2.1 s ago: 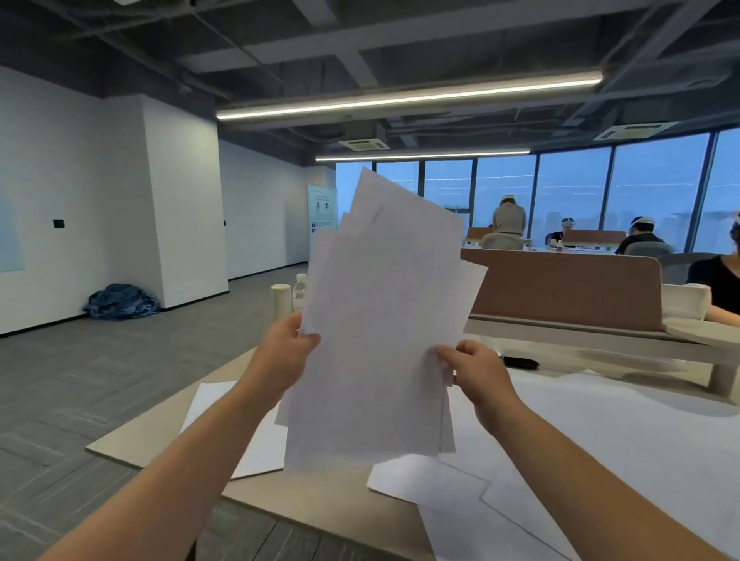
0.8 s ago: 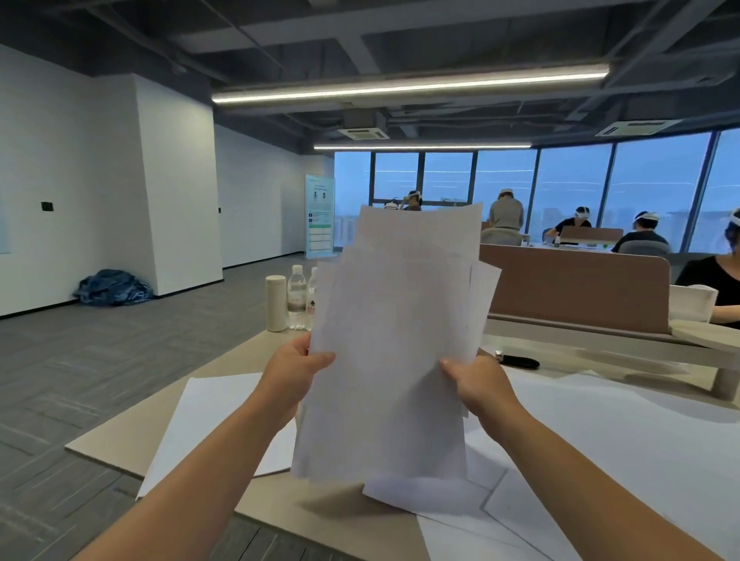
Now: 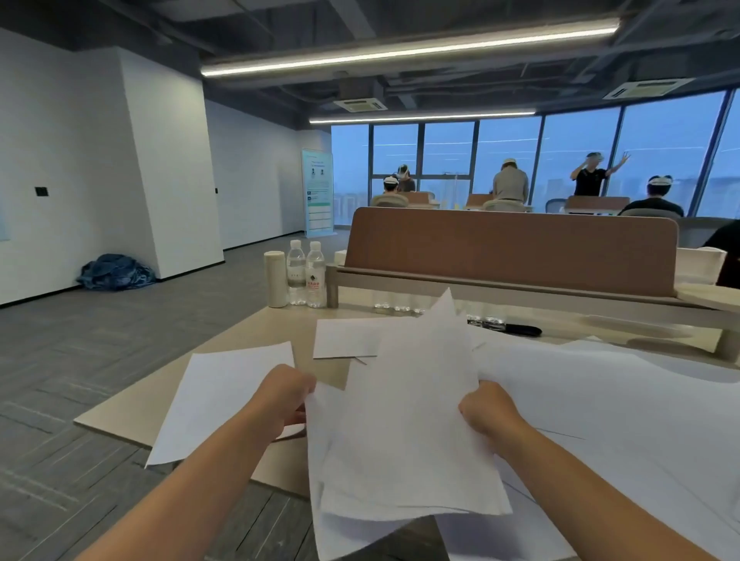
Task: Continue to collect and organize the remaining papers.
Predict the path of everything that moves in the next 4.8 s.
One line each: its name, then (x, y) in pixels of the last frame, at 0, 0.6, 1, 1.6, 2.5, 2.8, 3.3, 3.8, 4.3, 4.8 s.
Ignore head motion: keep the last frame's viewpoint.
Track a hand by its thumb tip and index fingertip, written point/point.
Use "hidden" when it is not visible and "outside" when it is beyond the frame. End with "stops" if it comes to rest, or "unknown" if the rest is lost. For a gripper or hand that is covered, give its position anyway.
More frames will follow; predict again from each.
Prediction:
stack of white paper sheets: (407, 422) (429, 457) (426, 423) (397, 431) (398, 339) (396, 339) (405, 321) (406, 335) (426, 327) (536, 379)
left hand: (305, 393)/(312, 392) (339, 431)/(331, 437) (321, 415)/(331, 417) (343, 411)/(352, 392) (350, 312)/(350, 307) (358, 320)/(353, 321) (360, 302)/(356, 305) (365, 335)/(364, 332) (390, 338)/(391, 335) (477, 388)/(491, 384)
right hand: (469, 405)/(462, 403) (488, 421)/(476, 416) (489, 417)/(491, 415) (454, 408)/(451, 410) (447, 322)/(448, 319) (439, 320)/(440, 316) (443, 303)/(443, 301) (438, 345)/(438, 343) (458, 362)/(459, 356) (582, 400)/(583, 395)

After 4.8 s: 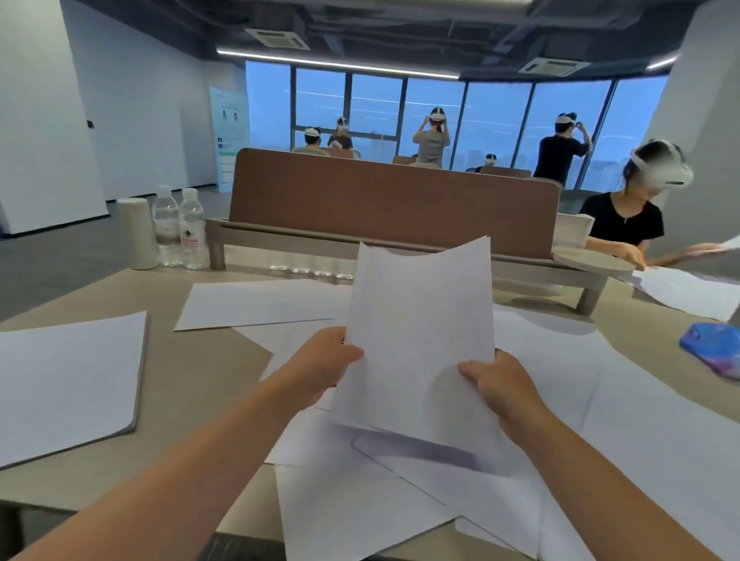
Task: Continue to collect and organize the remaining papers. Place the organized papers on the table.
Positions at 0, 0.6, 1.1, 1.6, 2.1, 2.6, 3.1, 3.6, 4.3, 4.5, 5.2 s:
stack of white paper sheets: (419, 345) (445, 374) (440, 383) (444, 414) (429, 388) (373, 386) (385, 388) (369, 342) (310, 319) (313, 322) (342, 336)
single white paper sheet: (260, 303) (260, 303) (260, 303) (260, 303) (260, 303) (260, 303) (260, 303) (260, 303) (260, 303) (260, 303) (261, 355)
left hand: (357, 357)/(372, 353) (398, 357)/(395, 351) (392, 375)/(385, 362) (386, 385)/(378, 364) (363, 378)/(367, 373) (320, 371)/(324, 370) (339, 380)/(341, 370) (320, 354)/(328, 331) (227, 312)/(230, 327) (233, 317)/(232, 336) (247, 333)/(261, 334)
right hand: (460, 364)/(463, 357) (489, 382)/(482, 382) (493, 390)/(485, 392) (505, 427)/(509, 443) (479, 392)/(488, 416) (417, 393)/(435, 416) (444, 389)/(449, 400) (407, 357)/(414, 367) (354, 323)/(345, 321) (358, 327)/(349, 327) (393, 345)/(386, 341)

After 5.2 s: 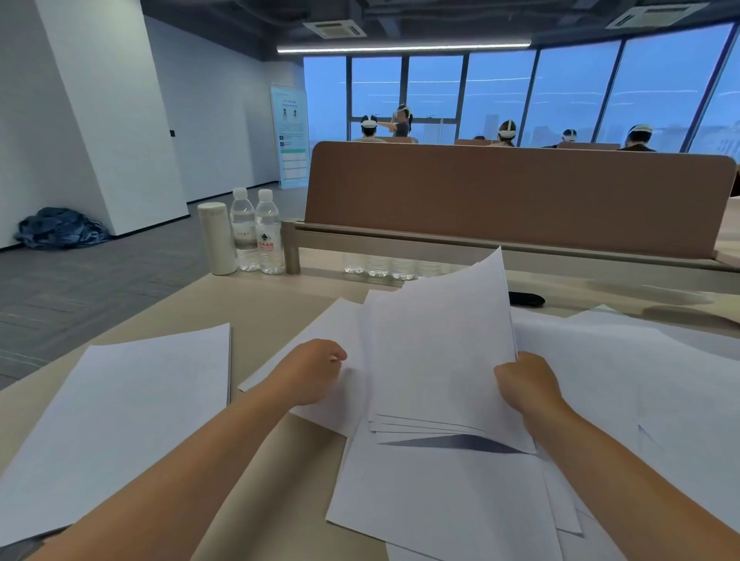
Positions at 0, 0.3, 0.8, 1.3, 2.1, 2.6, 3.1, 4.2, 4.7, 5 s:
stack of white paper sheets: (439, 361) (436, 364) (417, 378) (441, 402) (418, 422) (410, 429) (417, 419) (440, 437) (444, 446) (447, 449)
single white paper sheet: (338, 368) (338, 387) (328, 391) (337, 391) hidden hidden hidden hidden hidden hidden
left hand: (331, 357)/(345, 356) (321, 356)/(336, 353) (310, 385)/(320, 386) (305, 411)/(325, 404) (364, 417)/(360, 408) (343, 418)/(339, 394) (339, 424)/(346, 397) (367, 424)/(380, 408) (364, 429)/(380, 421) (343, 382)/(340, 384)
right hand: (507, 377)/(496, 370) (499, 378)/(489, 371) (480, 384)/(471, 389) (523, 417)/(516, 423) (481, 423)/(473, 428) (477, 409)/(503, 443) (513, 421)/(497, 413) (525, 434)/(526, 438) (526, 457)/(517, 444) (537, 437)/(517, 427)

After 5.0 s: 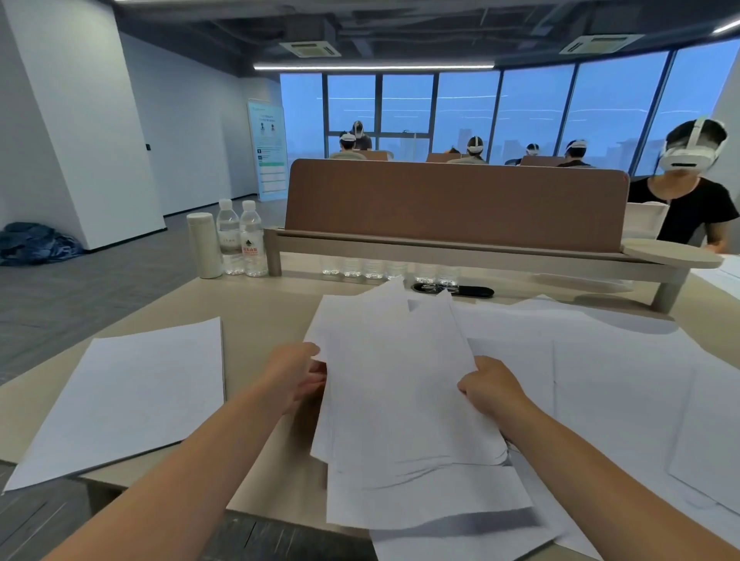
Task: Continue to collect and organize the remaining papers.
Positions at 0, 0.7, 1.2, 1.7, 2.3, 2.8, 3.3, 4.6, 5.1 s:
stack of white paper sheets: (402, 399) (405, 389) (405, 378) (402, 389) (411, 403) (398, 410) (390, 406) (396, 417) (385, 395)
left hand: (319, 351)/(317, 355) (305, 360)/(311, 360) (306, 376)/(323, 358) (320, 396)/(337, 383) (329, 376)/(330, 381) (334, 398)/(334, 380) (298, 382)/(301, 383) (337, 402)/(347, 392) (323, 393)/(323, 388)
right hand: (470, 386)/(456, 380) (468, 378)/(480, 367) (470, 374)/(470, 380) (455, 386)/(450, 382) (470, 396)/(456, 392) (453, 395)/(442, 390) (452, 393)/(447, 390) (446, 386)/(441, 388) (494, 396)/(480, 396)

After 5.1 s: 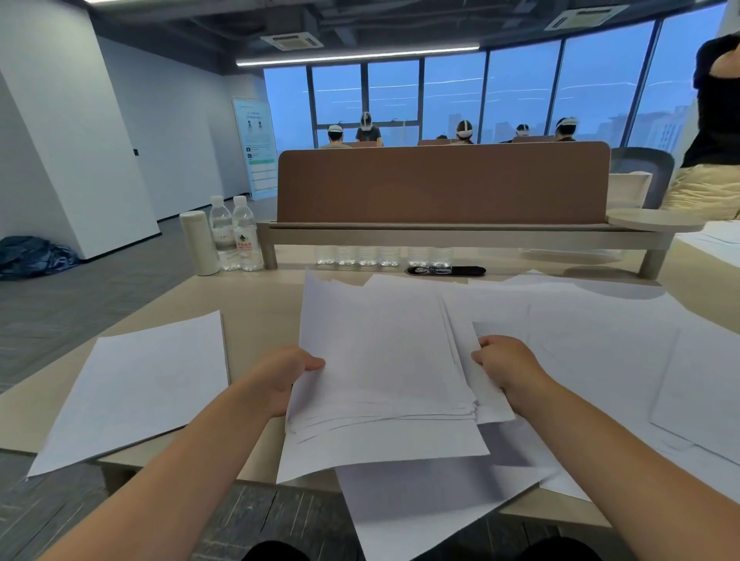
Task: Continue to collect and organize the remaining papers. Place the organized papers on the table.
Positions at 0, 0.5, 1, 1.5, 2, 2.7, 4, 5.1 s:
stack of white paper sheets: (382, 370) (380, 366) (373, 369) (368, 368) (372, 226) (373, 287) (372, 304) (373, 292)
left hand: (322, 371)/(322, 367) (315, 361)/(316, 357) (316, 360)/(317, 357) (312, 353)/(318, 339) (299, 251)/(298, 229) (317, 244)/(308, 238) (329, 266)/(328, 262) (347, 327)/(342, 307)
right hand: (485, 364)/(473, 365) (467, 368)/(445, 362) (449, 374)/(420, 353) (426, 373)/(414, 360) (429, 264)/(429, 247) (421, 253)/(423, 249) (414, 272)/(411, 277) (403, 325)/(407, 323)

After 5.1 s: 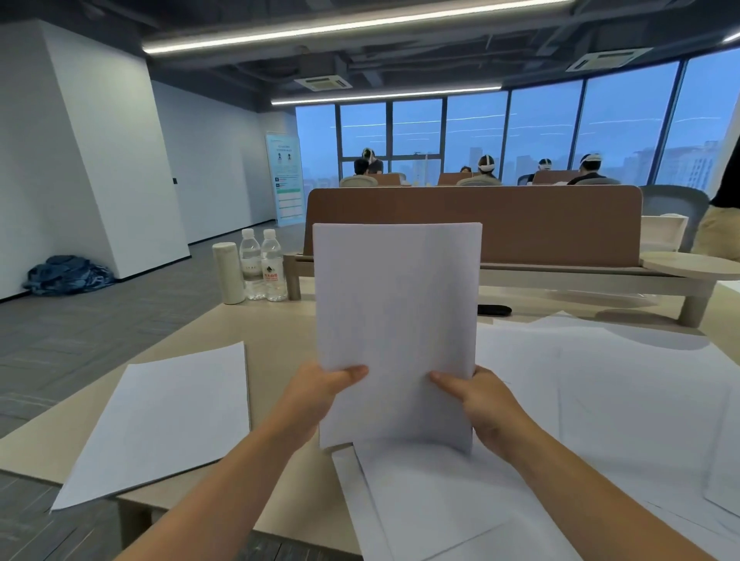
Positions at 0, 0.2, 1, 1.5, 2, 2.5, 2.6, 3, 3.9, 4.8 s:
stack of white paper sheets: (397, 333) (383, 324) (194, 388) (181, 409) (176, 412) (166, 413) stops
loose bunch of white paper sheets: (428, 500) (428, 500) (428, 500) (428, 500) (428, 500) (428, 500) (428, 500) (409, 469) (433, 464) (389, 472)
left hand: (371, 371)/(366, 350) (352, 359)/(351, 345) (94, 439)/(124, 413) (83, 436)/(96, 419) (85, 443)/(91, 449) (199, 394)/(214, 385) (238, 394)/(250, 391) (337, 415)/(331, 417) (350, 402)/(357, 398) (325, 427)/(333, 406)
right hand: (428, 372)/(432, 369) (421, 357)/(421, 356) (249, 391)/(240, 388) (235, 405)/(227, 405) (242, 410)/(242, 421) (288, 389)/(283, 397) (319, 391)/(314, 403) (428, 431)/(447, 426) (438, 424)/(456, 456) (414, 418)/(434, 397)

